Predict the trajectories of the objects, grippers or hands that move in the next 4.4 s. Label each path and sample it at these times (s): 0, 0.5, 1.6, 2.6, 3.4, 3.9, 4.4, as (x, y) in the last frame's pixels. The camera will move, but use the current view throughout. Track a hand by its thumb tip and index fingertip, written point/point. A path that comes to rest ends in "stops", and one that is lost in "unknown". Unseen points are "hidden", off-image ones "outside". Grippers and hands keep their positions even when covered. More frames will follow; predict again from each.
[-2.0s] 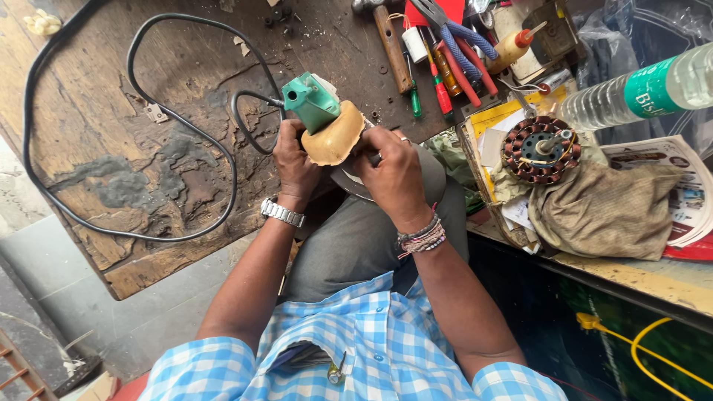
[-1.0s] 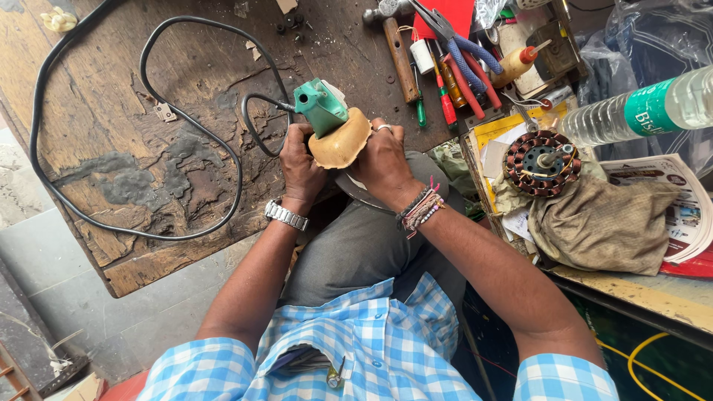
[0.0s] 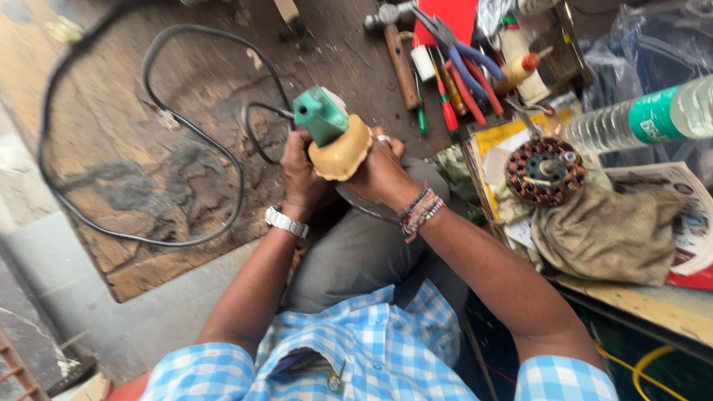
right hand: (341, 182)/(343, 149) (340, 177)/(337, 152) (338, 175)/(341, 150) (339, 174)/(337, 146) (341, 169)/(345, 141) outside (402, 101)/(404, 83)

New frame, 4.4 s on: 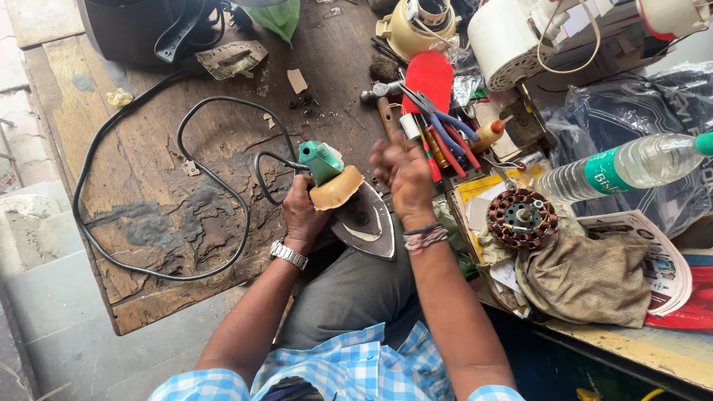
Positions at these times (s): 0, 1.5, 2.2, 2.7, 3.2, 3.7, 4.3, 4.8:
right hand: (393, 148)/(394, 135) (432, 135)/(413, 125) (358, 166)/(350, 162) stops

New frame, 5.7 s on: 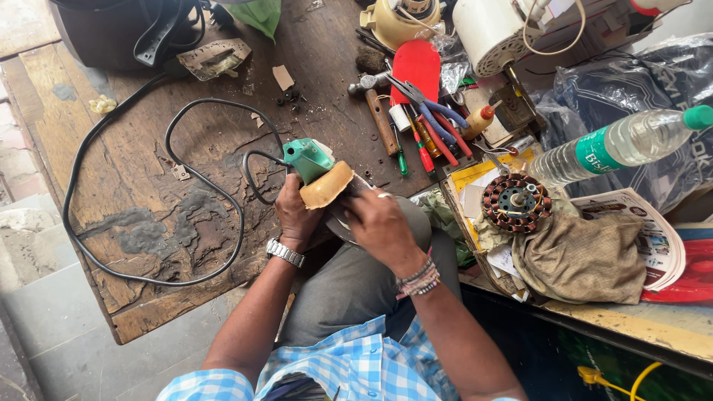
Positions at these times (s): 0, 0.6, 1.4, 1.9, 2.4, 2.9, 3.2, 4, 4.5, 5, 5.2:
left hand: (325, 187)/(304, 181) (315, 187)/(301, 182) (316, 187)/(301, 183) (315, 184)/(302, 181) (318, 187)/(302, 181) (318, 187)/(300, 181) (318, 189)/(301, 181) (315, 182)/(301, 174) (307, 179)/(306, 174) (322, 181)/(307, 176) (321, 180)/(308, 172)
right hand: (348, 215)/(349, 205) (331, 207)/(332, 187) (343, 205)/(339, 192) (338, 205)/(339, 189) (340, 209)/(342, 202) (337, 206)/(334, 185) (337, 203)/(334, 180) (339, 204)/(343, 200) (324, 209)/(321, 198) (309, 186)/(306, 178) (315, 189)/(318, 178)

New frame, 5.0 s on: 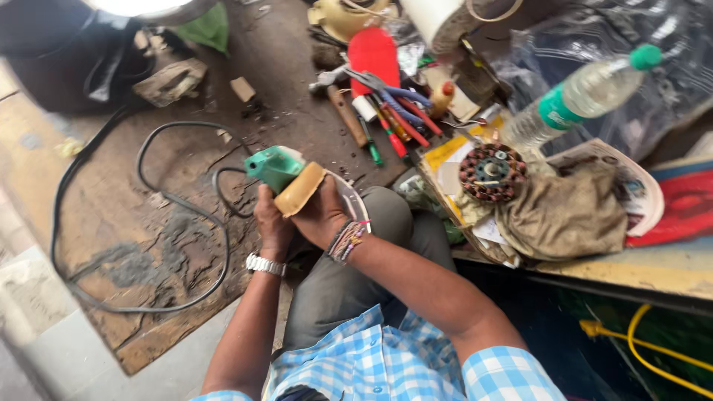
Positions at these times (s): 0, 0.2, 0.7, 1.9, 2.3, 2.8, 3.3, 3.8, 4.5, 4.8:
right hand: (281, 200)/(278, 192) (287, 203)/(288, 191) (294, 197)/(301, 190) (293, 198)/(302, 190) (297, 202)/(307, 181) (298, 203)/(308, 184) stops

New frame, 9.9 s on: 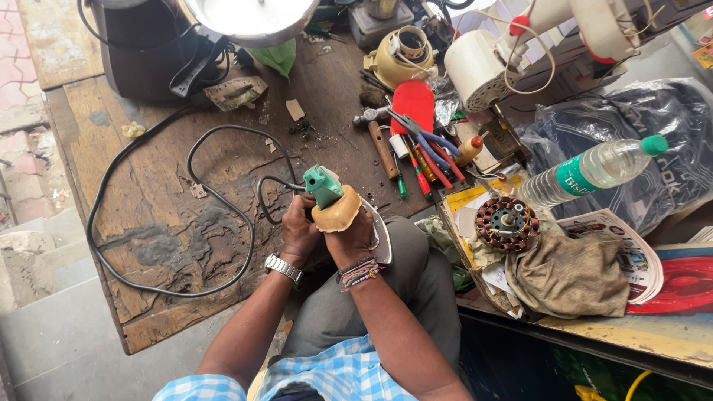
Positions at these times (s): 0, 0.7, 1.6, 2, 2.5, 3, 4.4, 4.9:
left hand: (329, 209)/(312, 203) (328, 207)/(312, 202) (330, 207)/(313, 201) (330, 204)/(313, 197) (327, 203)/(308, 195) (326, 201)/(305, 188) (330, 207)/(307, 197) (329, 209)/(310, 202)
right hand: (320, 209)/(332, 194) (322, 210)/(334, 195) (322, 206)/(332, 198) (324, 213)/(330, 205) (464, 164)/(433, 175) (385, 165)/(382, 173) (383, 183)/(381, 183) (380, 194)/(381, 190)

